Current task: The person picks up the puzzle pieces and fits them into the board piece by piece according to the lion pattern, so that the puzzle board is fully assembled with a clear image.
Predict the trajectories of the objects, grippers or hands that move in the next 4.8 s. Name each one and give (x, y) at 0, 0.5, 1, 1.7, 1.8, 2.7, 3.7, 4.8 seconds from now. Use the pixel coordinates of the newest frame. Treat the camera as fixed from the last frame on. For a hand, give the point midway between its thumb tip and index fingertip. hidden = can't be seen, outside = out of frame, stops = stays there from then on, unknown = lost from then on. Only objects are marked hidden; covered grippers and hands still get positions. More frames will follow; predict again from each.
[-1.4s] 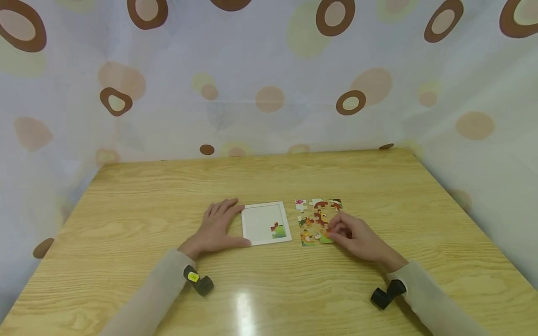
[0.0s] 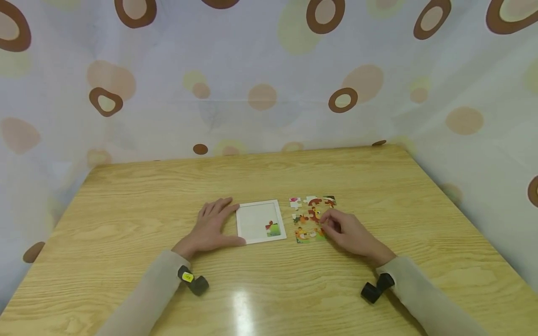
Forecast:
green and red corner puzzle piece: (273, 229) (273, 229) (273, 229) (273, 229) (274, 229) (273, 227) (299, 225) (335, 231)
right hand: (323, 223) (310, 220) (292, 221) (278, 227) (278, 227) (277, 225) (301, 217) (342, 223)

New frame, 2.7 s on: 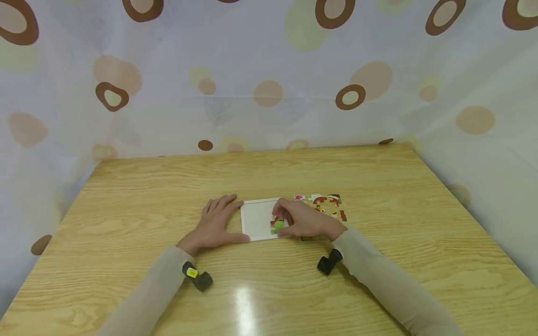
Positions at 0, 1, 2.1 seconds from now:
green and red corner puzzle piece: (277, 225) (303, 224) (340, 230)
right hand: (281, 223) (306, 216) (347, 223)

